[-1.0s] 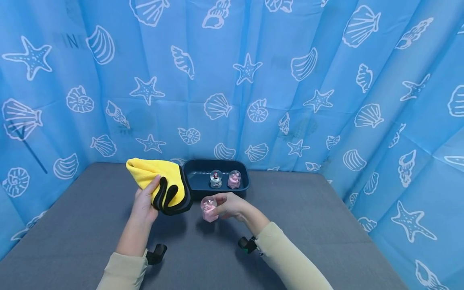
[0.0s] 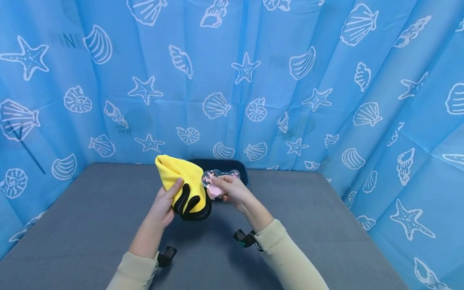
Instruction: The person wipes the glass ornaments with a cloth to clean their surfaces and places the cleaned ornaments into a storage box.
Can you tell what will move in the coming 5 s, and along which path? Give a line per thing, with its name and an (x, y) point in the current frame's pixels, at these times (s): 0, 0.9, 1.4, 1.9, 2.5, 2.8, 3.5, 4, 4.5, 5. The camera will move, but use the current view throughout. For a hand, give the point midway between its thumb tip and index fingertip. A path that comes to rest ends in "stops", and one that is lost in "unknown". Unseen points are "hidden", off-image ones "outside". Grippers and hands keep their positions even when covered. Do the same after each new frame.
yellow cloth with black trim: (184, 187) (195, 186) (193, 184) (192, 187) (197, 188) (195, 190) (194, 193) (199, 188) (196, 190) (202, 189)
left hand: (186, 177) (202, 179) (199, 179) (197, 179) (203, 178) (199, 177) (195, 179) (205, 181) (198, 178) (210, 183)
right hand: (215, 182) (212, 181) (218, 175) (223, 173) (214, 181) (213, 185) (220, 181) (223, 179) (223, 181) (227, 175)

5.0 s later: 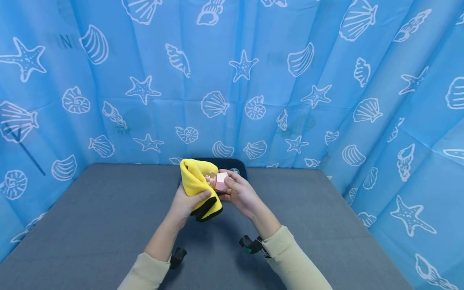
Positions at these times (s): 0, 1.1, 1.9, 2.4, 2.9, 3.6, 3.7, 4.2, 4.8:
yellow cloth with black trim: (201, 188) (203, 197) (200, 193) (204, 192) (200, 191) (203, 195) (202, 195) (200, 190) (193, 190)
left hand: (209, 182) (205, 183) (197, 179) (206, 180) (204, 181) (205, 180) (206, 182) (206, 182) (195, 178)
right hand: (226, 174) (218, 189) (223, 182) (221, 184) (219, 183) (219, 184) (218, 184) (219, 181) (227, 177)

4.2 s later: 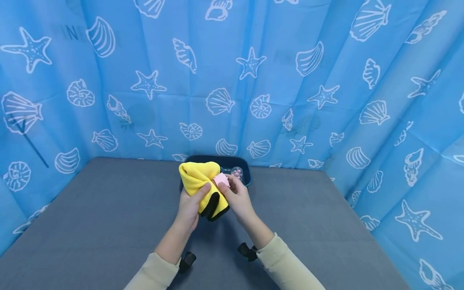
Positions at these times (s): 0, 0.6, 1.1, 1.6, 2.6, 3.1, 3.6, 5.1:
yellow cloth with black trim: (204, 188) (197, 188) (202, 184) (207, 187) (194, 183) (203, 185) (199, 185) (200, 188)
glass globe ornament with pink base: (220, 181) (223, 184) (223, 183) (220, 186) (219, 186) (216, 183) (215, 186) (217, 191)
left hand: (210, 180) (200, 176) (211, 178) (214, 181) (198, 174) (211, 181) (205, 179) (204, 179)
right hand: (224, 180) (232, 176) (229, 177) (222, 181) (223, 182) (220, 182) (219, 184) (218, 190)

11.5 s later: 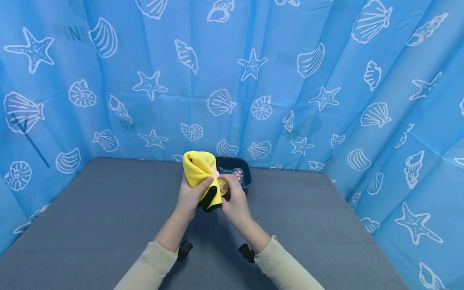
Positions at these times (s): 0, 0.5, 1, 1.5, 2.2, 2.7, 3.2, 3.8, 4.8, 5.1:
yellow cloth with black trim: (202, 178) (201, 183) (208, 190) (207, 188) (209, 191) (208, 195) (208, 196) (180, 196) (171, 203) (172, 204)
glass globe ornament with pink base: (220, 182) (223, 183) (229, 188) (230, 188) (231, 189) (232, 191) (227, 186) (220, 173) (201, 175) (201, 176)
left hand: (209, 171) (205, 176) (217, 180) (216, 180) (217, 183) (214, 185) (212, 185) (184, 183) (172, 190) (174, 191)
right hand: (222, 186) (233, 179) (234, 181) (238, 183) (238, 184) (237, 180) (235, 176) (228, 165) (205, 170) (205, 172)

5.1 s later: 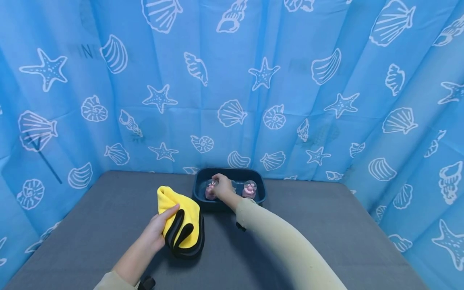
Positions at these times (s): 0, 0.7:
right hand: (216, 185) (225, 179)

